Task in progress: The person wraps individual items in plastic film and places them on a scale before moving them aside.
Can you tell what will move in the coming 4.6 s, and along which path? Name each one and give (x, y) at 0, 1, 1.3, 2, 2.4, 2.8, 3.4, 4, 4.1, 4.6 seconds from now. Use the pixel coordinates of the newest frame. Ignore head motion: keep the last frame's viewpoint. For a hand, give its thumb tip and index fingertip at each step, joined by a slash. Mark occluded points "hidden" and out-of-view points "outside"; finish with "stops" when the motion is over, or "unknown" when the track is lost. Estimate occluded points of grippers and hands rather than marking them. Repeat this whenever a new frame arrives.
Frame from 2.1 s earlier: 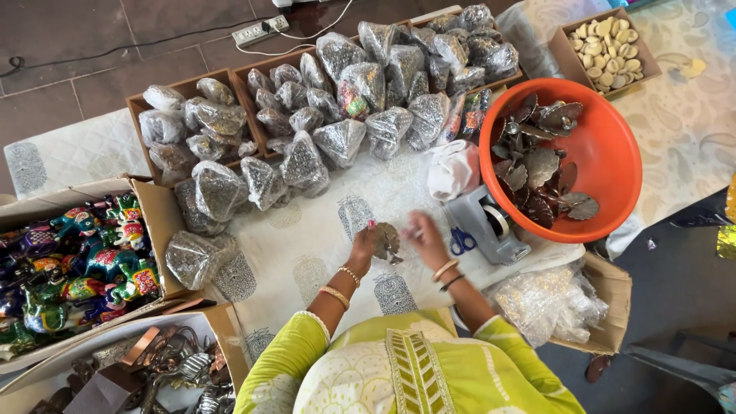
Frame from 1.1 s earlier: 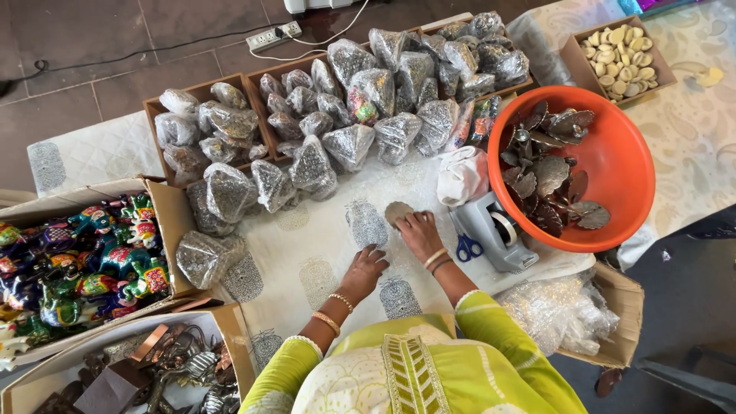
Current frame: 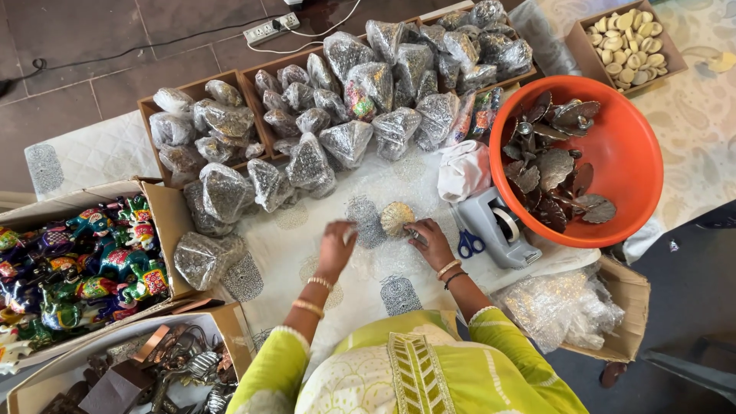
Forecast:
clear bubble wrap sheet: (384, 228) (397, 225) (398, 223) (399, 227) (398, 223) (395, 229) (403, 217) stops
left hand: (357, 233)/(356, 223) (400, 236)/(405, 223) (397, 250)/(404, 225) (398, 255)/(408, 232) (395, 268)/(410, 252) (364, 262)/(363, 240) (420, 250)/(416, 238) (390, 234)/(396, 226) (395, 234)/(398, 227) (396, 239)/(400, 230)
right hand: (408, 243)/(405, 227) (409, 242)/(410, 229) (410, 235)/(412, 224) (423, 226)/(421, 218) (403, 233)/(395, 220) (397, 239)/(394, 226) (401, 245)/(403, 215) (409, 241)/(403, 226) (407, 240)/(403, 225) (408, 235)/(406, 224)

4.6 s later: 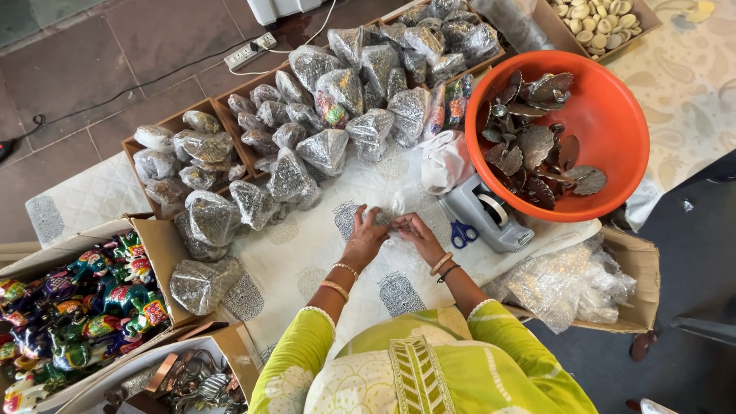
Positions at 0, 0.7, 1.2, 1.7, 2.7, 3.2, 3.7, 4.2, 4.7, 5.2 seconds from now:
right hand: (400, 233)/(396, 223) (404, 227)/(406, 222) (397, 249)/(401, 234) (404, 227)/(407, 222) (402, 197)/(393, 193) (403, 240)/(400, 227) (401, 242)/(400, 227) (408, 255)/(405, 225) (418, 241)/(416, 231) (404, 228)/(402, 219)

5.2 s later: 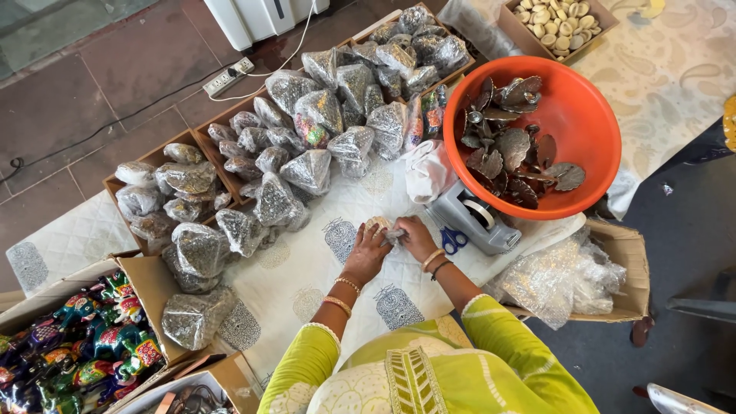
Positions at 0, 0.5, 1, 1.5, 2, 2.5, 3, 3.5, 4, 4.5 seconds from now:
left hand: (383, 251)/(391, 242) (388, 249)/(389, 230) (388, 251)/(388, 234) (389, 250)/(387, 231) (388, 253)/(389, 236) (387, 254)/(388, 236) (375, 253)/(388, 238) (370, 253)/(387, 236) (368, 250)/(386, 236) (363, 255)/(382, 240)

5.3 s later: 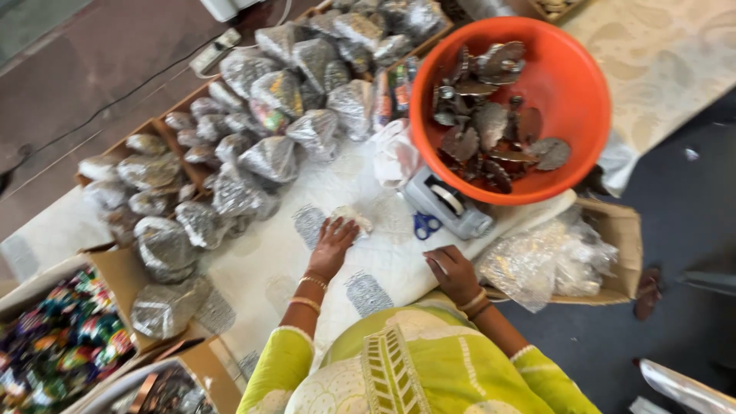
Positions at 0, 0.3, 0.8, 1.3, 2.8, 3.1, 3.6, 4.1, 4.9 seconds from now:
right hand: (428, 260)/(425, 253) (489, 222)/(488, 215) (469, 223)/(473, 221) (480, 229)/(488, 218) (356, 214)/(357, 212) (357, 212)/(360, 210) (356, 214)/(358, 212) (355, 217)/(364, 204) (361, 219)/(369, 210)

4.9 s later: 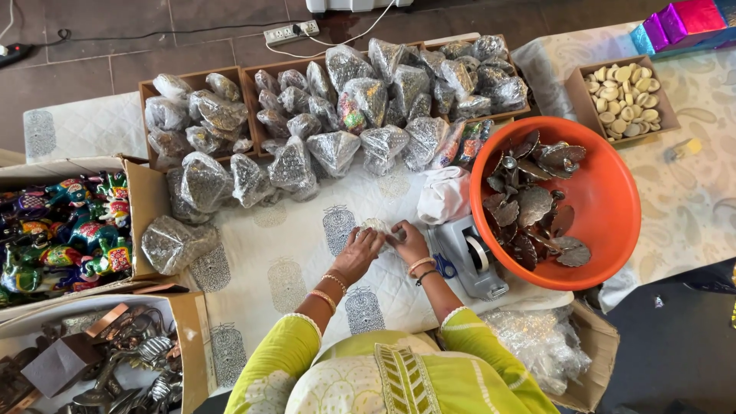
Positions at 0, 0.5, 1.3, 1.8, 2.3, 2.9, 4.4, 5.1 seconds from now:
right hand: (385, 236)/(394, 230) (381, 234)/(391, 231) (483, 280)/(480, 277) (500, 279)/(504, 275) (385, 242)/(389, 223) (388, 240)/(384, 234) (393, 243)/(391, 231) (501, 281)/(504, 278)

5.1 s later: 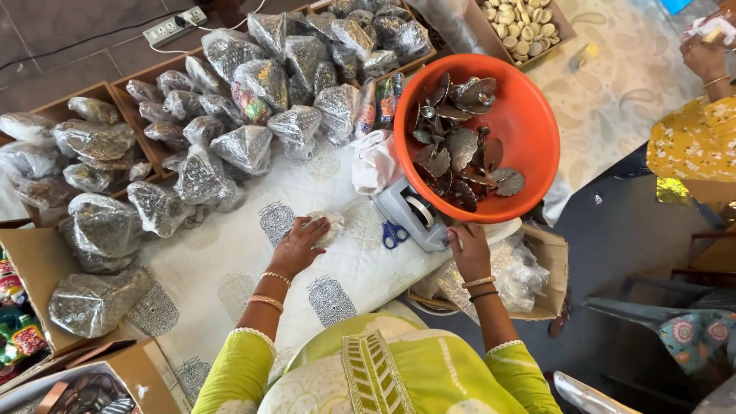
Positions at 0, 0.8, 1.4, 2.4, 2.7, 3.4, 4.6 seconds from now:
right hand: (447, 233)/(450, 229) (454, 240)/(460, 234) (449, 251)/(447, 251) (327, 216)/(331, 216) (326, 221)/(331, 219) (327, 223)/(330, 217) (332, 234)/(331, 215)

